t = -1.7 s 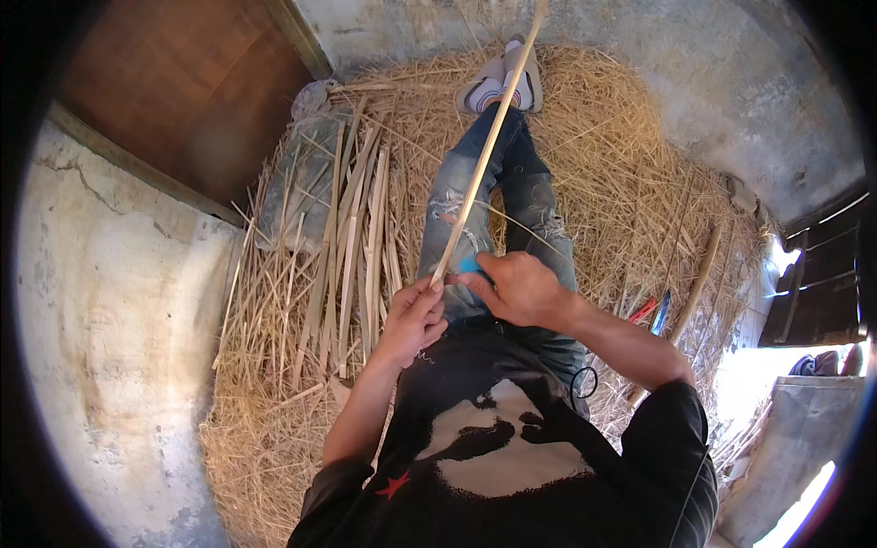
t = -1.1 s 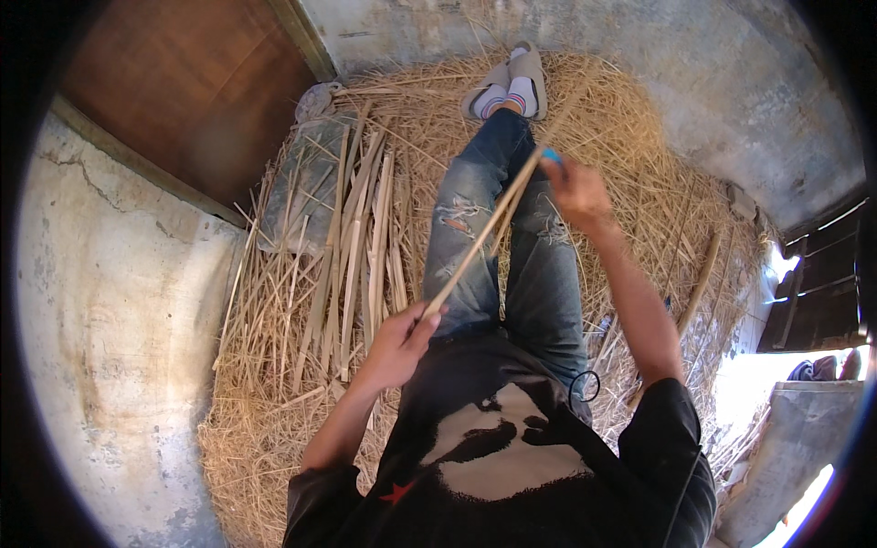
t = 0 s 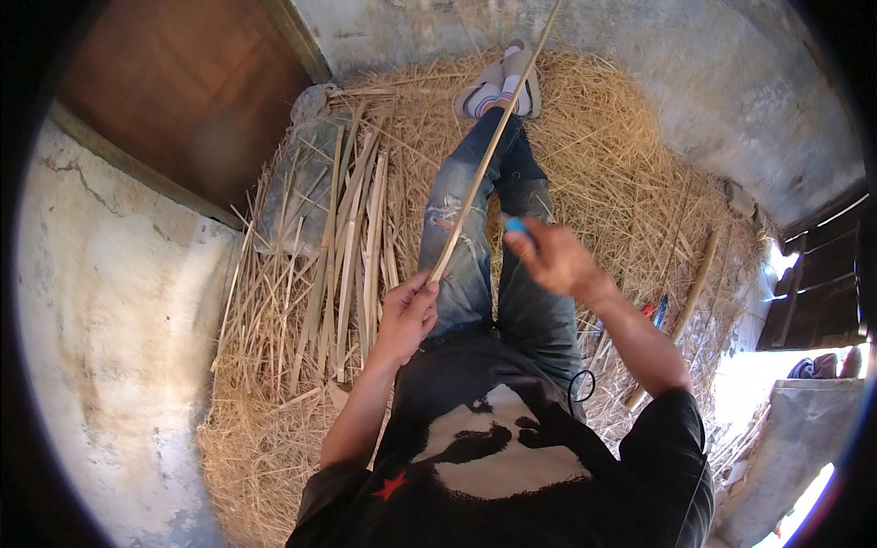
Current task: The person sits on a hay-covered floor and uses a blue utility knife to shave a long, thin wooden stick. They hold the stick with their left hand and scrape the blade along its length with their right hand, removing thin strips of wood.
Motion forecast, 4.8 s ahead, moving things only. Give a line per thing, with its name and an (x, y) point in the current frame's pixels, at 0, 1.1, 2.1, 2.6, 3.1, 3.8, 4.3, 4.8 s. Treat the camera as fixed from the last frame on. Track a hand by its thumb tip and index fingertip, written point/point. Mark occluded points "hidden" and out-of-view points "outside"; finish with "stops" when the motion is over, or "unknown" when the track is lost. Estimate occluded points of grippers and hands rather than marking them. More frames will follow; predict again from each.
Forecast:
long thin wooden stick: (489, 151) (511, 235) (478, 147) (520, 178) (504, 147) (503, 168) (507, 203) (515, 263)
blue utility knife: (519, 230) (616, 155) (479, 255) (565, 152) (518, 213) (494, 211) (556, 154) (686, 153)
left hand: (434, 285)/(446, 273) (394, 366)/(400, 352) (433, 288)/(448, 287) (438, 323)/(453, 316) (436, 290)/(454, 274) (443, 305)/(451, 286) (430, 341)/(435, 324) (365, 391)/(379, 377)
right hand: (513, 238)/(526, 236) (610, 150)/(616, 164) (472, 265)/(487, 261) (544, 167)/(542, 167) (511, 219)/(523, 227) (485, 227)/(498, 222) (553, 165)/(560, 146) (684, 144)/(680, 157)

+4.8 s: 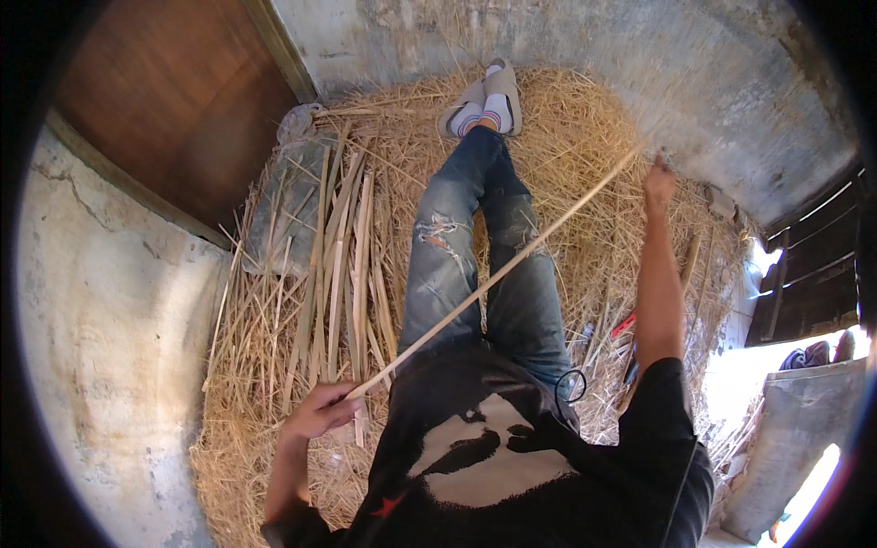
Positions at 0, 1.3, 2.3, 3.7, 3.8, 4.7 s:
long thin wooden stick: (499, 275) (522, 194) (487, 186) (518, 246) (510, 241) (453, 193)
blue utility knife: (662, 160) (519, 182) (497, 206) (615, 148) (606, 149) (451, 235)
left hand: (358, 406)/(372, 392) (433, 339)/(441, 312) (428, 326)/(432, 300) (407, 381)/(405, 357) (406, 375)/(405, 353) (399, 330)/(415, 313)
right hand: (659, 152)/(656, 164) (516, 185)/(526, 203) (485, 218)/(500, 222) (613, 143)/(609, 158) (603, 148)/(598, 165) (441, 249)/(463, 236)

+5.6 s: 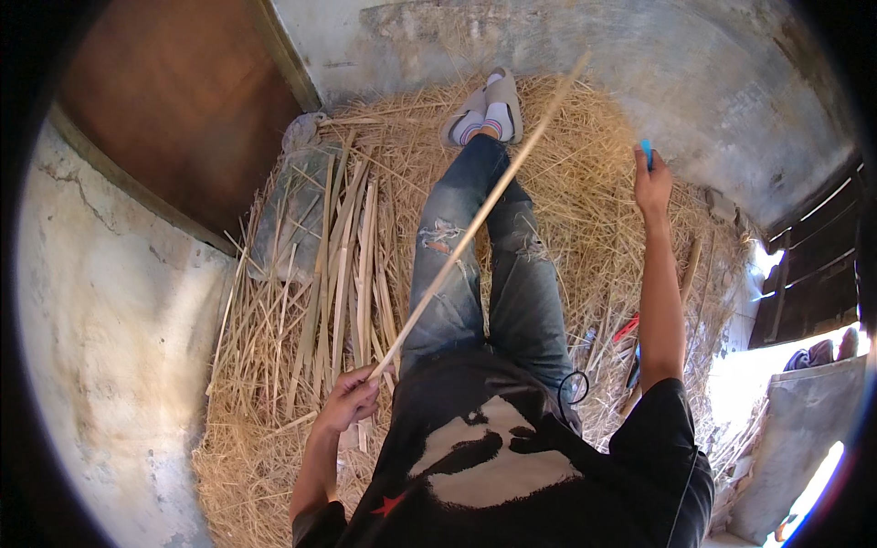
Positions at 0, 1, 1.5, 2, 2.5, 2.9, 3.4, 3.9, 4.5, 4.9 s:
long thin wooden stick: (478, 221) (481, 205) (487, 194) (426, 184) (454, 207) (434, 203) (427, 233) (449, 216) (483, 226) (500, 226)
blue utility knife: (648, 155) (513, 169) (641, 138) (591, 190) (437, 290) (432, 252) (619, 148) (514, 196) (501, 209) (580, 138)
left hand: (375, 384)/(391, 371) (422, 341)/(434, 318) (402, 354)/(408, 325) (393, 316)/(400, 288) (418, 313)/(430, 309) (396, 313)/(406, 290) (379, 357)/(393, 337) (402, 327)/(418, 307) (431, 346)/(435, 320) (409, 369)/(415, 344)
right hand: (637, 147)/(638, 160) (492, 162)/(493, 174) (649, 106)/(640, 103) (577, 184)/(589, 196) (429, 305)/(452, 292) (431, 257)/(456, 244) (607, 141)/(616, 155) (507, 202)/(518, 197) (489, 233)/(498, 213) (573, 135)/(574, 155)

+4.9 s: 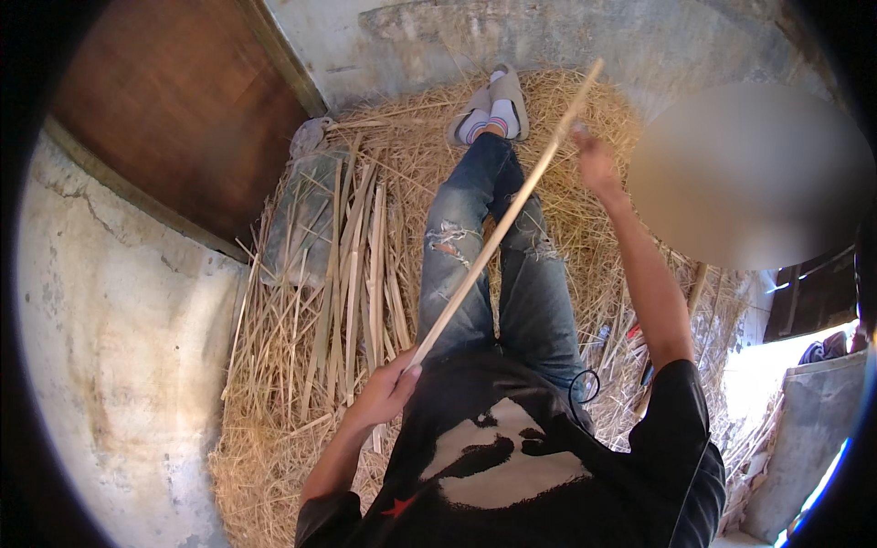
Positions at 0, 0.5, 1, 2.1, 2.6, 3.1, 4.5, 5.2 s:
long thin wooden stick: (503, 226) (457, 197) (475, 205) (457, 201) (454, 205) (429, 201) (497, 190) (455, 176)
blue utility knife: (581, 132) (599, 160) (593, 86) (570, 181) (473, 265) (493, 267) (623, 54) (518, 173)
left hand: (416, 372)/(422, 347) (400, 347)/(401, 322) (404, 359)/(403, 333) (410, 347)/(407, 327) (460, 277)/(461, 278) (443, 279)/(442, 289) (413, 339)/(411, 318) (413, 311)/(418, 292)
right hand: (574, 129)/(576, 149) (590, 164)/(602, 164) (563, 81)/(583, 79) (565, 188)/(563, 173) (477, 276)/(470, 256) (493, 283)/(490, 262) (592, 40)/(594, 50) (512, 183)/(521, 184)

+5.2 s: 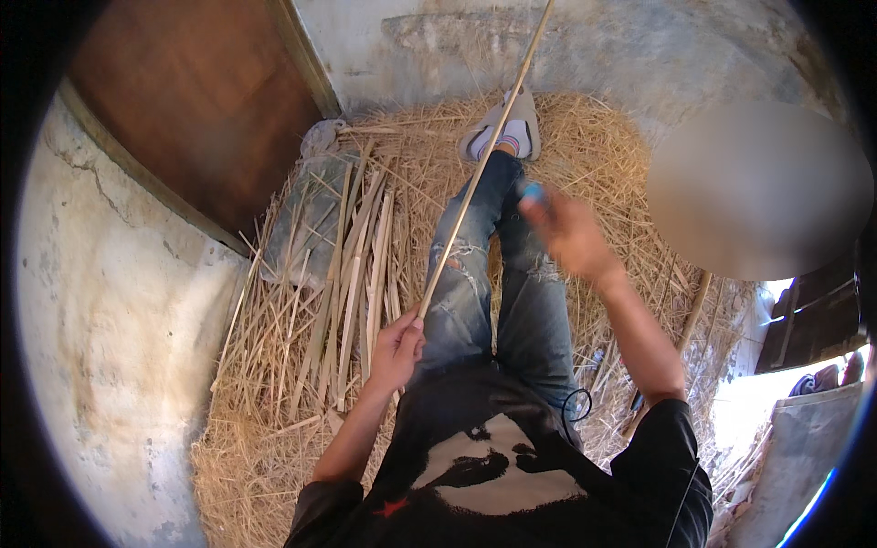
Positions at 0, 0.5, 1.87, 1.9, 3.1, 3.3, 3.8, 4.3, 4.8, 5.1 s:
long thin wooden stick: (470, 192) (500, 210) (521, 230) (514, 227) (540, 206) (537, 184) (448, 118) (508, 101) (521, 124) (489, 117)
blue utility knife: (534, 195) (528, 188) (567, 189) (542, 205) (609, 134) (591, 117) (476, 83) (550, 65) (570, 97) (595, 83)
left hand: (417, 322)/(423, 303) (440, 327)/(445, 311) (437, 355)/(431, 335) (437, 353)/(430, 335) (444, 363)/(439, 345) (452, 359)/(443, 328) (438, 238)/(422, 191) (475, 181)/(486, 160) (487, 185)/(500, 177) (453, 177)/(475, 180)
right hand: (528, 204)/(535, 206) (514, 208)/(531, 201) (548, 200)/(554, 209) (537, 213)/(545, 220) (589, 126)/(589, 133) (567, 98)/(562, 101) (449, 87)/(474, 97) (524, 56)/(545, 90) (546, 85)/(556, 109) (581, 65)/(587, 86)

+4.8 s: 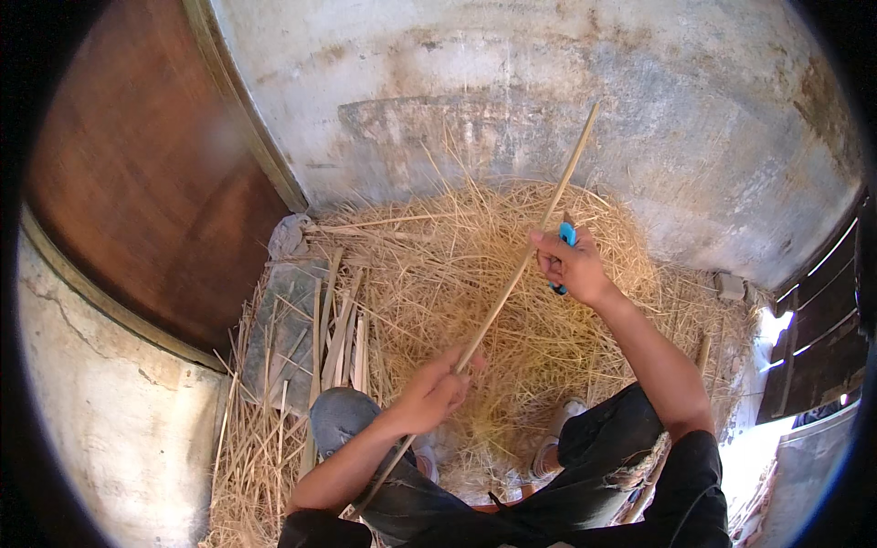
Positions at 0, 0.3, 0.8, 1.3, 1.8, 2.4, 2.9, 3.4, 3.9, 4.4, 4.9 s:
long thin wooden stick: (503, 296) (463, 290) (427, 311) (450, 329) (461, 321) (464, 324) (470, 321) (469, 322) (484, 325) (493, 323) (504, 331)
blue utility knife: (565, 249) (597, 222) (472, 326) (474, 316) (490, 302) (504, 278) (510, 287) (515, 294) (547, 267) (559, 267) (630, 226)
left hand: (464, 381)/(480, 364) (425, 382)/(451, 376) (406, 363)/(439, 371) (433, 394)/(456, 392) (434, 398)/(451, 396) (447, 388)/(458, 392) (446, 390)/(458, 391) (446, 393)/(459, 393) (453, 395)/(463, 394) (462, 394)/(469, 391) (465, 400)/(471, 395)
right hand: (535, 234)/(547, 267) (579, 197)/(587, 226) (465, 337)/(481, 331) (460, 331)/(481, 324) (477, 316)/(494, 312) (489, 286)/(508, 286) (499, 298)/(506, 276) (509, 300)/(494, 271) (518, 253)/(515, 259) (549, 237)/(549, 232) (634, 195)/(633, 191)

